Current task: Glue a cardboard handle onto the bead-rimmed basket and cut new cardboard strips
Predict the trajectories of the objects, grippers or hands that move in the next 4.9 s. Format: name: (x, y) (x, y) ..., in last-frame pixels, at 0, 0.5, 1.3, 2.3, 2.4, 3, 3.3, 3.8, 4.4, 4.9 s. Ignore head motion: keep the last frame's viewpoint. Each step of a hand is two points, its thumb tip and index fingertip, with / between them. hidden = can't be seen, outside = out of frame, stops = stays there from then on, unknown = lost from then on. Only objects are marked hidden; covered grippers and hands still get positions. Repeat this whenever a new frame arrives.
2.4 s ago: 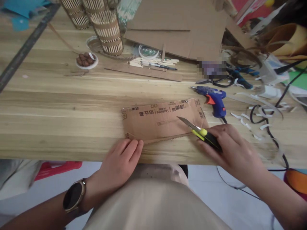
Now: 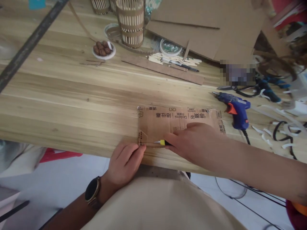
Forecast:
yellow and black utility knife: (167, 143) (164, 144) (204, 147) (163, 144) (163, 144) (177, 142) (170, 113) (175, 114) (179, 88) (179, 88)
printed cardboard piece: (178, 125) (179, 125) (179, 127) (177, 124) (178, 125) (183, 127) (182, 137) (183, 136) (184, 136) (181, 126)
thin cardboard strip: hidden hidden hidden hidden hidden (176, 152) (185, 152) (186, 158) (182, 159) (176, 81)
left hand: (140, 148)/(145, 147) (140, 147)/(145, 146) (139, 147)/(144, 146) (139, 146)/(142, 147) (140, 145)/(141, 146) (139, 146)/(142, 148) (142, 148)/(146, 147) (144, 156)/(148, 155) (143, 159)/(146, 160) (126, 119)/(122, 132)
right hand: (168, 144)/(174, 145) (184, 149)/(176, 149) (209, 140)/(214, 150) (167, 143)/(172, 147) (178, 143)/(174, 147) (175, 142)/(182, 143) (168, 120)/(169, 108) (162, 130)/(153, 116) (174, 149)/(165, 130) (169, 140)/(159, 124)

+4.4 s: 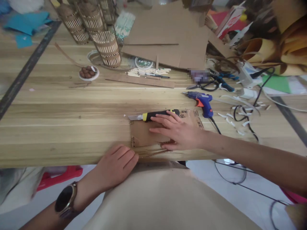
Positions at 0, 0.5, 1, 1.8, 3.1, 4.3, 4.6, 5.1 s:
printed cardboard piece: (166, 132) (162, 124) (161, 108) stops
thin cardboard strip: (166, 151) (145, 92) (177, 87) (177, 94) (137, 93) (134, 94) stops
black scissors: (204, 86) (204, 86) (204, 86) (204, 86) (213, 86) (177, 130) stops
left hand: (134, 157)/(137, 159) (111, 126)/(111, 137) (146, 113)/(146, 119) (139, 112)/(139, 116) (152, 100)/(150, 104) (142, 94)/(138, 96) stops
right hand: (160, 145)/(150, 130) (155, 138)/(145, 127) (160, 98)/(157, 104) (190, 84)/(188, 86) (216, 86)/(210, 79) (165, 134)/(168, 123) (164, 134)/(168, 124) (164, 133)/(167, 127)

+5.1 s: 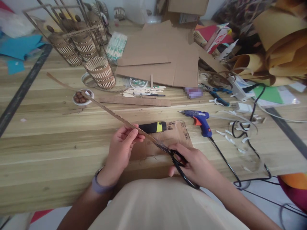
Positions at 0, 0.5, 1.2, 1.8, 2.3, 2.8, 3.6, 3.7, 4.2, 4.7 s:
thin cardboard strip: (130, 126) (130, 126) (130, 126) (130, 126) (132, 127) (133, 128) (136, 130) (136, 130) (137, 130) (141, 133)
black scissors: (177, 158) (175, 159) (173, 156) (173, 157) (172, 156) (171, 156) (170, 156) (170, 156) (173, 156) (168, 155)
left hand: (140, 129)/(137, 126) (141, 128)/(138, 126) (142, 131)/(140, 129) (143, 131)/(141, 130) (146, 133)/(143, 133) (146, 133)/(143, 133) (147, 134)/(145, 133) (148, 134)/(145, 133) (148, 135)/(144, 132) (150, 136)/(146, 138)
right hand: (164, 167)/(167, 154) (163, 167)/(167, 157) (159, 166)/(166, 153) (160, 166)/(167, 155) (156, 170)/(168, 155) (157, 168)/(165, 155) (156, 168)/(165, 154) (156, 166)/(165, 154) (157, 168)/(169, 154) (151, 166)/(166, 153)

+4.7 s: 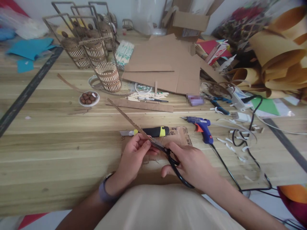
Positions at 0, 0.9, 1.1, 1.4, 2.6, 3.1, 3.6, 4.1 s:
thin cardboard strip: (146, 137) (148, 137) (145, 136) (147, 137) (150, 140) (152, 144) stops
right hand: (156, 170)/(169, 158) (156, 168)/(169, 156) (154, 163)/(165, 151) (153, 166)/(165, 153) (153, 170)/(167, 159) (154, 165)/(166, 155) (154, 160)/(164, 154) (153, 167)/(166, 160)

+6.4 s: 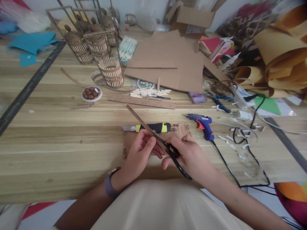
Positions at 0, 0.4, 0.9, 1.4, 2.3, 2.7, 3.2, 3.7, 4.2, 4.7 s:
left hand: (158, 135)/(155, 139) (155, 134)/(153, 139) (156, 135)/(153, 140) (157, 136)/(154, 141) (151, 132)/(148, 138) (153, 133)/(150, 139) (154, 134)/(150, 140) (155, 133)/(150, 140) (154, 133)/(151, 140) (156, 135)/(154, 141)
right hand: (156, 159)/(169, 153) (155, 163)/(169, 152) (154, 162)/(167, 155) (154, 158)/(166, 154) (156, 166)/(171, 157) (156, 165)/(168, 156) (156, 164)/(169, 151) (156, 160)/(169, 154) (154, 163)/(167, 153) (157, 157)/(167, 151)

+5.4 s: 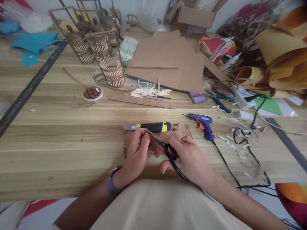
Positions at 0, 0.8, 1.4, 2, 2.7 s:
thin cardboard strip: (160, 146) (158, 146) (160, 148) (176, 167) hidden
black scissors: (169, 154) (168, 152) (169, 152) (186, 138) (199, 126)
left hand: (150, 131)/(150, 138) (152, 132)/(152, 139) (157, 135)/(155, 141) (132, 127)/(135, 134) (143, 130)/(143, 126)
right hand: (154, 163)/(166, 150) (153, 154)/(164, 152) (154, 158)/(166, 152) (177, 137)/(180, 132) (162, 128)/(158, 121)

